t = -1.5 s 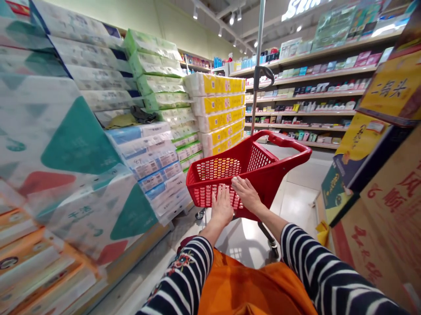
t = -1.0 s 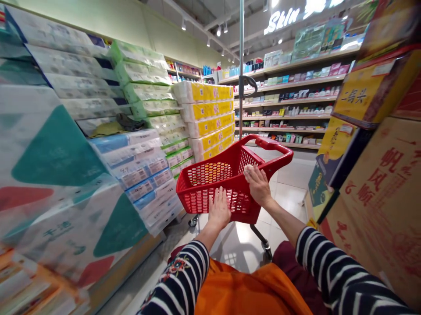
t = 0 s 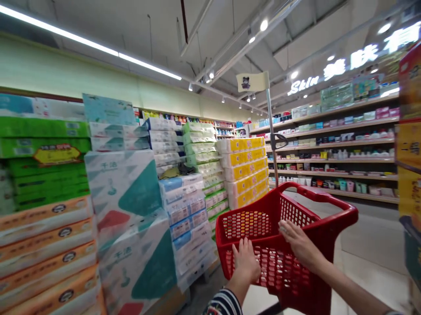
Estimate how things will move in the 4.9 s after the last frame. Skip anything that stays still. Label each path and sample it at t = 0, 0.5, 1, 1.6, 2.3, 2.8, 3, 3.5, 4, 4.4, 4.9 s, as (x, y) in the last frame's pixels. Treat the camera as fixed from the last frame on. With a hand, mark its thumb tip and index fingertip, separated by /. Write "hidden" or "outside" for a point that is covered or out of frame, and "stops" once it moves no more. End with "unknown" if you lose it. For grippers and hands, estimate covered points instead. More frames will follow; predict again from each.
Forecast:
red shopping cart: (280, 245) (287, 243) (284, 236) (283, 234) stops
small white wipe: (283, 226) (302, 229) (292, 240) (305, 255) (309, 269) (272, 263) (302, 271) (257, 258) (288, 265) (256, 250) (291, 265)
left hand: (260, 267)/(251, 242) (253, 266)/(252, 250) (275, 281)/(271, 257) (286, 288)/(282, 258) (286, 295)/(284, 264) (259, 277)/(258, 252) (258, 277)/(256, 249) (247, 269)/(252, 245) (296, 274)/(291, 256) (257, 262)/(261, 253) (287, 278)/(292, 265)
right hand: (298, 239)/(281, 229) (312, 244)/(297, 230) (294, 245)/(285, 237) (308, 258)/(299, 245) (313, 278)/(306, 264) (279, 274)/(271, 258) (301, 279)/(295, 262) (263, 269)/(256, 255) (290, 294)/(285, 262) (318, 301)/(303, 270) (313, 295)/(300, 263)

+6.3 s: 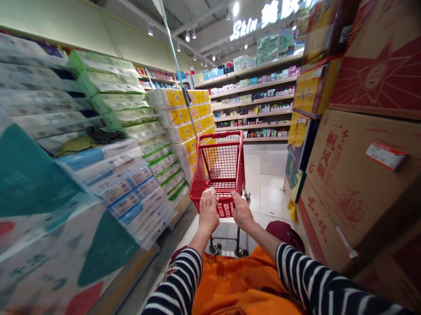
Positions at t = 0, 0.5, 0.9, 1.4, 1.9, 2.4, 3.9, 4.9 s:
small white wipe: (210, 192) (209, 191) (229, 191) (201, 192) (216, 190) (230, 190) (200, 193) (220, 197)
left hand: (215, 210)/(216, 194) (213, 209)/(214, 195) (230, 211)/(231, 195) (207, 210)/(207, 195) (219, 210)/(221, 195) (231, 209)/(234, 195) (212, 207)/(209, 194) (203, 209)/(205, 194)
right hand: (236, 207)/(230, 191) (240, 206)/(234, 188) (237, 204)/(233, 189) (239, 208)/(233, 191) (238, 207)/(233, 193) (239, 205)/(233, 193) (238, 204)/(235, 193) (223, 198)/(217, 193)

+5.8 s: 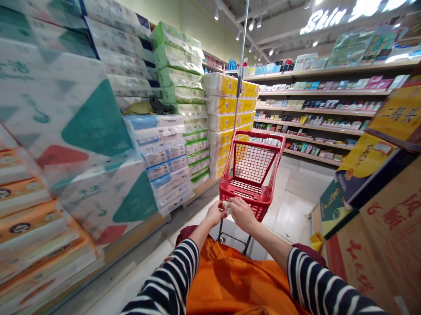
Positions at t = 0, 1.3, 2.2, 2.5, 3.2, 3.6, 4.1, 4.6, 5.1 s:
small white wipe: (226, 207) (227, 207) (232, 205) (239, 199) (249, 204) (253, 191) (242, 204) (237, 207) (226, 197)
left hand: (225, 216)/(225, 205) (233, 211)/(234, 213) (225, 215)/(227, 199) (230, 206)/(235, 192) (232, 202)/(237, 189) (237, 209)/(242, 194) (233, 217)/(235, 201) (228, 214)/(229, 197) (220, 209)/(221, 193)
right hand: (230, 210)/(223, 207) (234, 220)/(225, 209) (237, 217)/(229, 211) (243, 210)/(235, 205) (251, 212)/(245, 205) (257, 202)/(251, 193) (246, 212)/(239, 204) (241, 214)/(233, 207) (230, 206)/(223, 200)

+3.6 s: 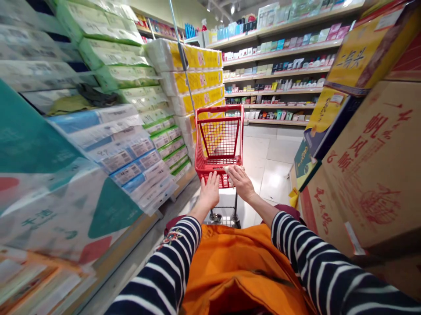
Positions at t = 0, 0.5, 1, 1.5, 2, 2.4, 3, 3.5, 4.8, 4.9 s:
red shopping cart: (220, 151) (218, 152) (220, 153) (220, 152) (219, 151) (220, 150) (231, 154) (225, 155) (198, 161) (198, 164)
small white wipe: (228, 170) (221, 184) (217, 189) (204, 182) (199, 176) (207, 179) (257, 166) (264, 168) (240, 179) (243, 178)
left hand: (215, 191)/(218, 175) (214, 199)/(214, 183) (208, 198)/(206, 181) (199, 195)/(198, 179) (195, 187)/(192, 171) (202, 182)/(202, 168) (230, 190)/(232, 174) (233, 177)/(234, 168) (232, 179)/(227, 178) (236, 180)/(231, 178)
right hand: (232, 179)/(226, 172) (225, 191)/(218, 185) (222, 194)/(213, 190) (210, 189)/(202, 186) (203, 186)/(198, 182) (214, 189)/(207, 182) (259, 172)/(253, 163) (263, 171)/(258, 166) (242, 184)/(236, 181) (245, 183)/(239, 180)

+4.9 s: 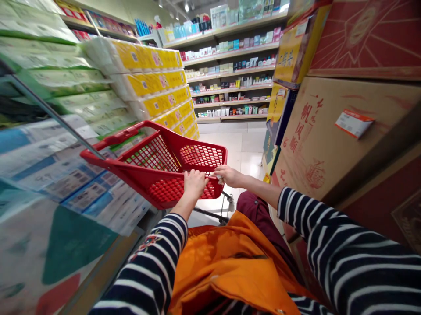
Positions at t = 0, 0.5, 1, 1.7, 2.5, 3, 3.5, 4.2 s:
red shopping cart: (168, 170) (177, 168) (178, 165) (183, 167) stops
small white wipe: (216, 175) (226, 163) (225, 164) (210, 162) (206, 158) (193, 160) (185, 167) (209, 157)
left hand: (209, 178)/(204, 177) (190, 182)/(188, 166) (185, 182)/(182, 165) (184, 180)/(183, 164) (181, 181)/(179, 163) (190, 181)/(190, 167) (186, 166)/(192, 165) (174, 177)/(170, 161)
right hand: (218, 179)/(212, 178) (229, 166)/(223, 165) (225, 167)/(220, 158) (214, 166)/(207, 158) (210, 167)/(204, 157) (197, 165)/(191, 157) (191, 180)/(182, 169) (210, 163)/(206, 156)

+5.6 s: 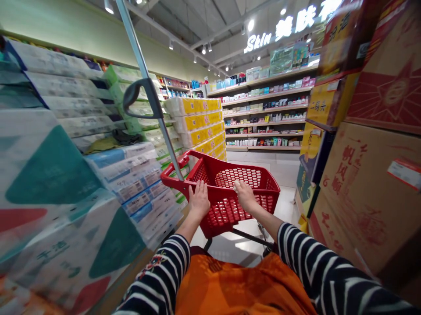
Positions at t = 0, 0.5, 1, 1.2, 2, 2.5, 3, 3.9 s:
small white wipe: (237, 184) (232, 184) (186, 179) (207, 182) (266, 188) (263, 187) (227, 187) (169, 171)
left hand: (207, 200)/(206, 184) (198, 197)/(196, 182) (178, 195)/(177, 179) (184, 198)/(181, 181) (215, 203)/(216, 188) (225, 203)/(224, 188) (225, 203)/(226, 190) (174, 191)/(167, 174)
right hand: (238, 190)/(233, 182) (235, 192)/(229, 182) (188, 187)/(184, 179) (209, 189)/(203, 180) (268, 192)/(264, 184) (267, 194)/(261, 184) (231, 194)/(225, 186) (176, 176)/(165, 172)

